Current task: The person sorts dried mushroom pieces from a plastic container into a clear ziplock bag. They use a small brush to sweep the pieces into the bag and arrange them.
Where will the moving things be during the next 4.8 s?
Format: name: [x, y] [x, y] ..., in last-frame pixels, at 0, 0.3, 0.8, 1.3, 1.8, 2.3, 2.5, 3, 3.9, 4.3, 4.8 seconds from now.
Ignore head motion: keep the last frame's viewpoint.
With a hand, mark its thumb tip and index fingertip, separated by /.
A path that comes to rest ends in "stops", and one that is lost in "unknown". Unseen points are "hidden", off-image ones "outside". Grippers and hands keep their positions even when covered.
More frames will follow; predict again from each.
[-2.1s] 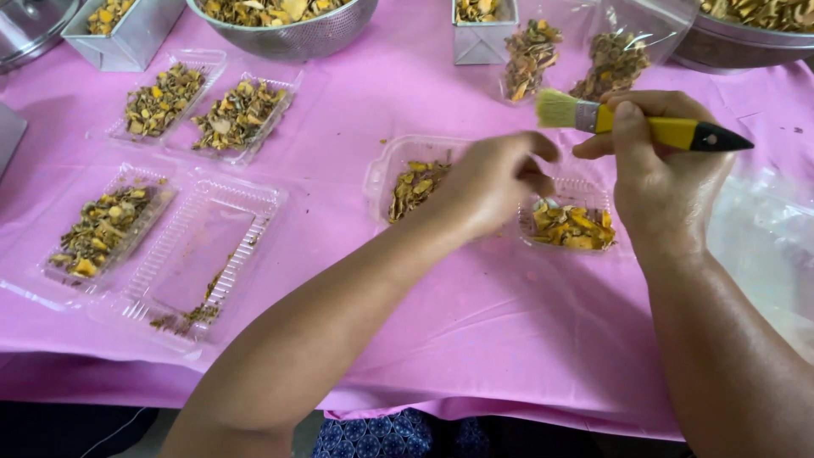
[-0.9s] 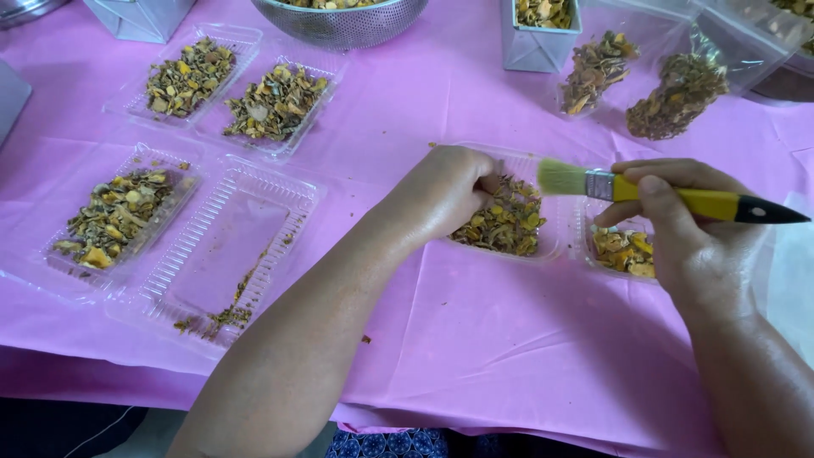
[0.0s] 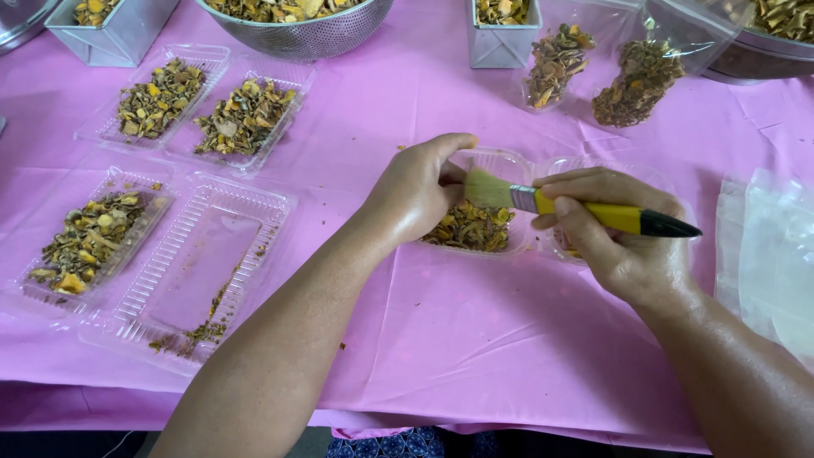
yellow-handled brush: [580, 209] [583, 208] [612, 213] [581, 213] [637, 172] [725, 135] [735, 127] [710, 132] [666, 151] [671, 154] [584, 202]
left hand: [461, 193]/[476, 142] [460, 188]/[476, 127] [456, 190]/[481, 103] [444, 191]/[483, 93] [440, 169]/[517, 114] [509, 177]/[547, 111] [604, 196]/[631, 194] [505, 185]/[536, 184] [475, 218]/[493, 216] [474, 187]/[472, 189] [450, 186]/[473, 191]
right hand: [558, 202]/[543, 194] [556, 209]/[545, 194] [581, 196]/[570, 198] [553, 209]/[543, 200] [621, 160]/[607, 161] [704, 119]/[689, 122] [717, 111]/[700, 115] [694, 112]/[681, 119] [659, 132]/[642, 137] [646, 137]/[630, 139] [562, 203]/[549, 189]

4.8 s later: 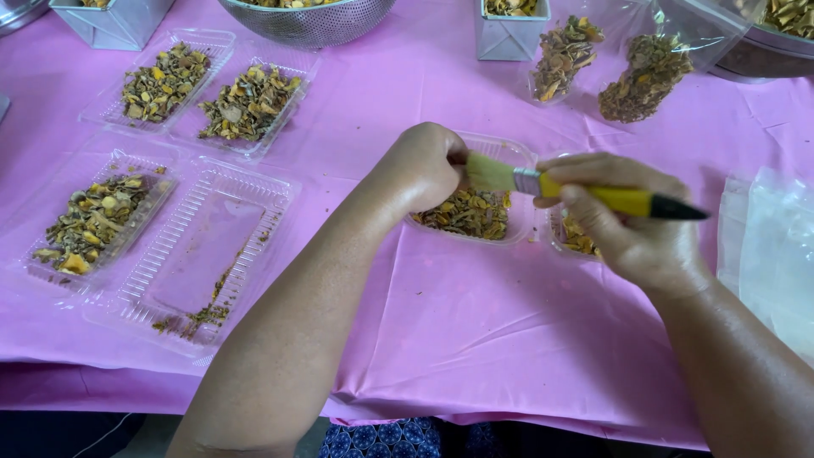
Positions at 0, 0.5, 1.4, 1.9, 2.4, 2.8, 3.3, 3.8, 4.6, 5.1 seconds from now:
yellow-handled brush: [585, 192] [568, 206] [622, 165] [684, 134] [710, 129] [715, 125] [679, 143] [643, 160] [586, 193] [581, 190]
small dried mushroom sliver: hidden [468, 172] [487, 156] [534, 144] [516, 150] hidden hidden hidden hidden hidden
left hand: [452, 175]/[475, 181] [455, 167]/[466, 176] [479, 155]/[481, 158] [528, 136]/[517, 148] [507, 156]/[507, 147] [594, 207]/[611, 189] [445, 197]/[450, 198] [462, 162]/[477, 151] [465, 148]/[462, 89] [465, 153]/[454, 88]
right hand: [563, 192]/[551, 178] [551, 208]/[543, 199] [599, 155]/[589, 144] [668, 114]/[650, 120] [690, 105]/[672, 110] [697, 102]/[682, 108] [651, 121]/[639, 123] [615, 144]/[598, 145] [564, 183]/[550, 179] [559, 190]/[550, 168]

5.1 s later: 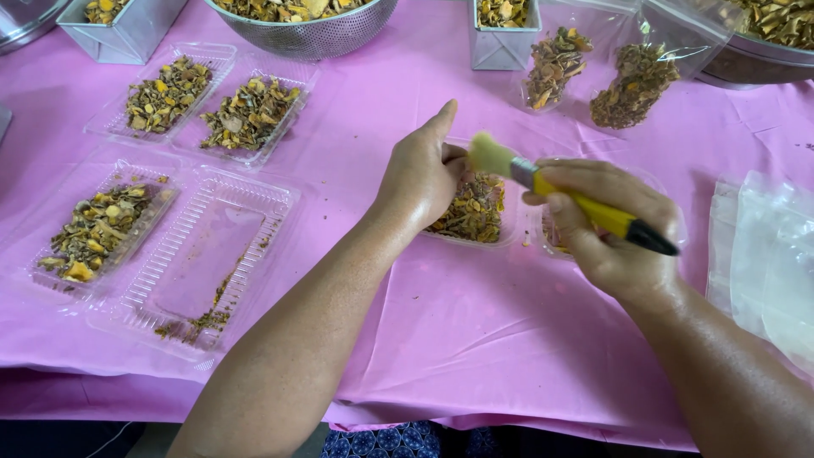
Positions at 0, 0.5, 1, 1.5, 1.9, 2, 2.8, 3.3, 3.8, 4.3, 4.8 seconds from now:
yellow-handled brush: [572, 198] [576, 208] [624, 174] [625, 184] [698, 141] [697, 140] [668, 150] [653, 160] [617, 181] [600, 197] [603, 185]
left hand: [462, 163]/[451, 100] [467, 159]/[450, 89] [483, 156]/[460, 56] [485, 162]/[480, 60] [521, 185]/[568, 172] [586, 204]/[592, 206] [446, 219]/[448, 219] [457, 183]/[471, 191] [482, 163]/[483, 165] [480, 160]/[484, 156] [482, 162]/[485, 158]
right hand: [551, 199]/[543, 177] [549, 200]/[539, 191] [606, 165]/[590, 150] [594, 171]/[588, 173] [681, 119]/[662, 122] [681, 119]/[662, 120] [648, 134]/[634, 135] [627, 146]/[615, 146] [596, 168]/[584, 160] [578, 184]/[562, 179] [585, 182]/[567, 170]

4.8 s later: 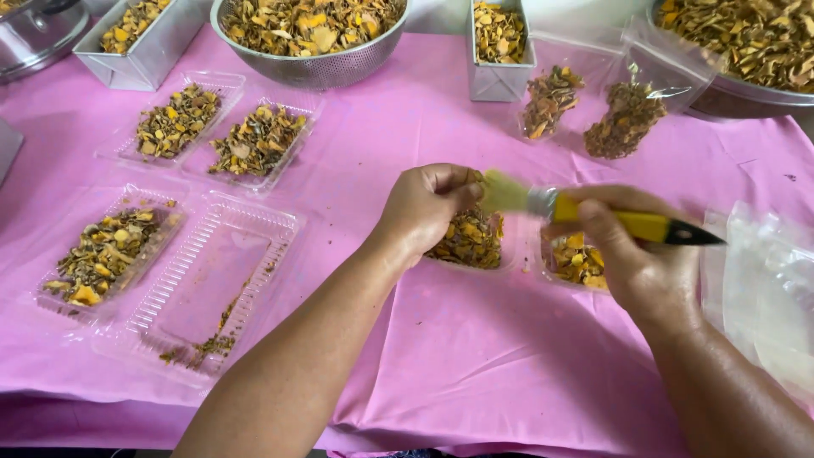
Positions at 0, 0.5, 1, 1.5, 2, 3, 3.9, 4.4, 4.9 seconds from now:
yellow-handled brush: [600, 214] [608, 223] [599, 201] [622, 197] [693, 161] [633, 191] [598, 210] [503, 256] [566, 228]
yellow dried mushroom piece: hidden hidden hidden hidden hidden hidden [471, 185] [450, 161] [470, 169]
left hand: [484, 188]/[487, 184] [469, 189]/[482, 184] [483, 188]/[491, 179] [478, 180]/[478, 164] [569, 234]/[583, 243] [458, 213]/[459, 221] [468, 186]/[474, 182] [447, 162]/[454, 161] [459, 169]/[473, 160]
right hand: [583, 210]/[566, 199] [583, 209]/[572, 200] [591, 197]/[571, 193] [607, 189]/[595, 189] [682, 140]/[664, 143] [608, 176]/[598, 172] [574, 207]/[565, 190] [495, 283]/[480, 263] [530, 229]/[526, 216]

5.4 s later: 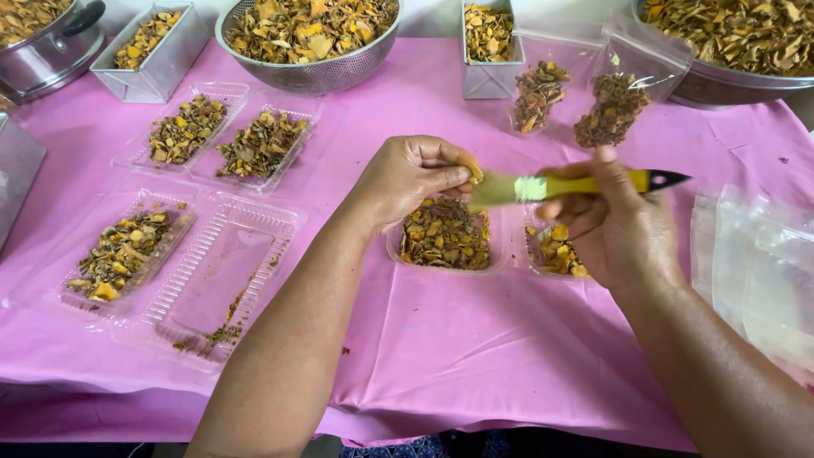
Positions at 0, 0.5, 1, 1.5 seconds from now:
yellow-handled brush: [579, 186] [670, 150] [657, 151] [622, 169]
yellow dried mushroom piece: [474, 172] [555, 221] hidden hidden
left hand: [469, 177]/[477, 165] [550, 220]/[554, 220] [432, 228]/[457, 227] [443, 226]/[436, 220]
right hand: [599, 154]/[556, 175] [679, 118]/[649, 136] [654, 119]/[630, 138] [617, 140]/[597, 161]

